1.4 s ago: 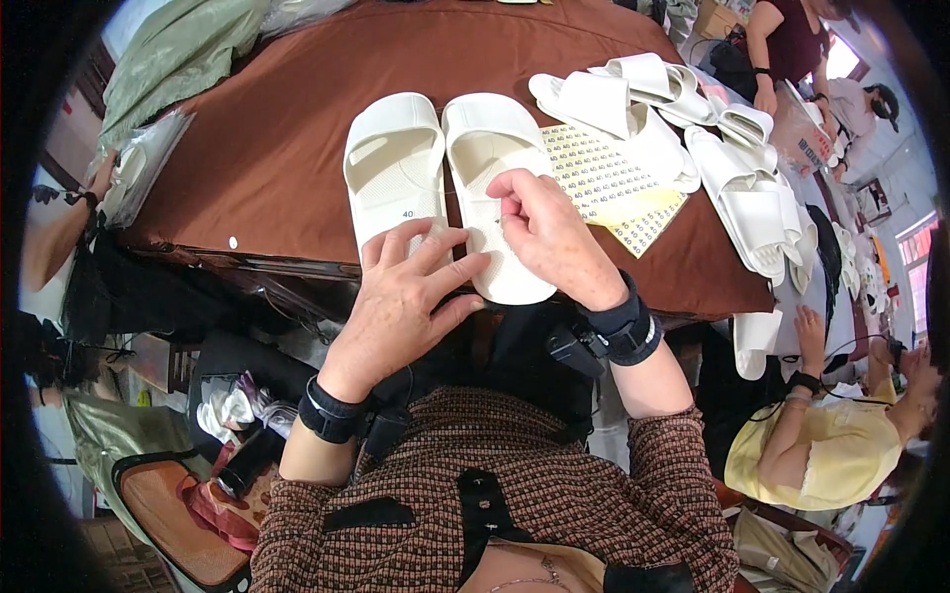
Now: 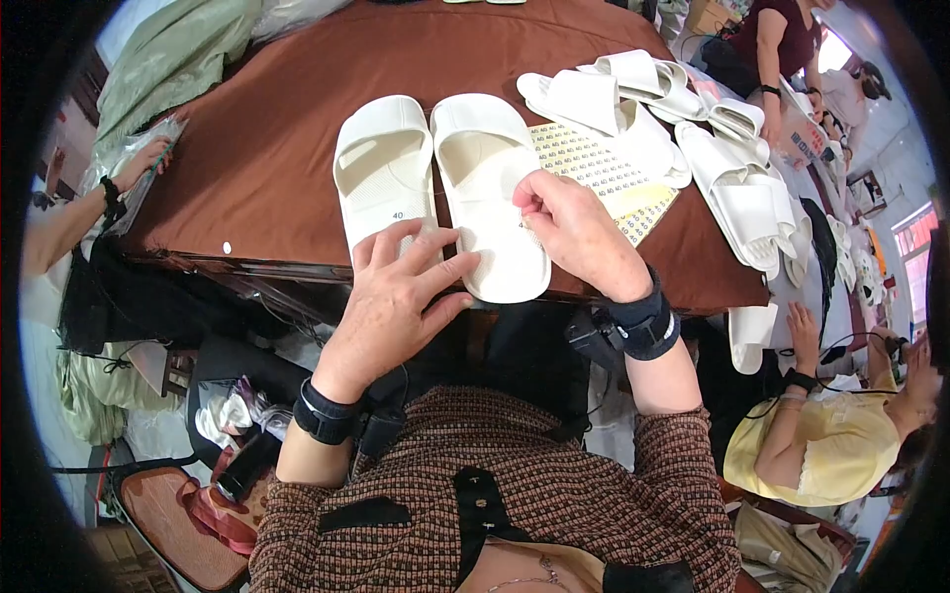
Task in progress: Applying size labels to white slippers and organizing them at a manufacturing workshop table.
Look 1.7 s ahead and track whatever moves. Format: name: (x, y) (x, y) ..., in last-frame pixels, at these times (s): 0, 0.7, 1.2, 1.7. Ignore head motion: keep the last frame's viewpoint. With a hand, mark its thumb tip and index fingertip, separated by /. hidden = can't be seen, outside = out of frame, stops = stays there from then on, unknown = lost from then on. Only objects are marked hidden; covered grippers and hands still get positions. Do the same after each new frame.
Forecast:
right hand: (530, 209)/(526, 200) (544, 248)/(530, 228) (558, 241)/(545, 231) (553, 248)/(532, 232)

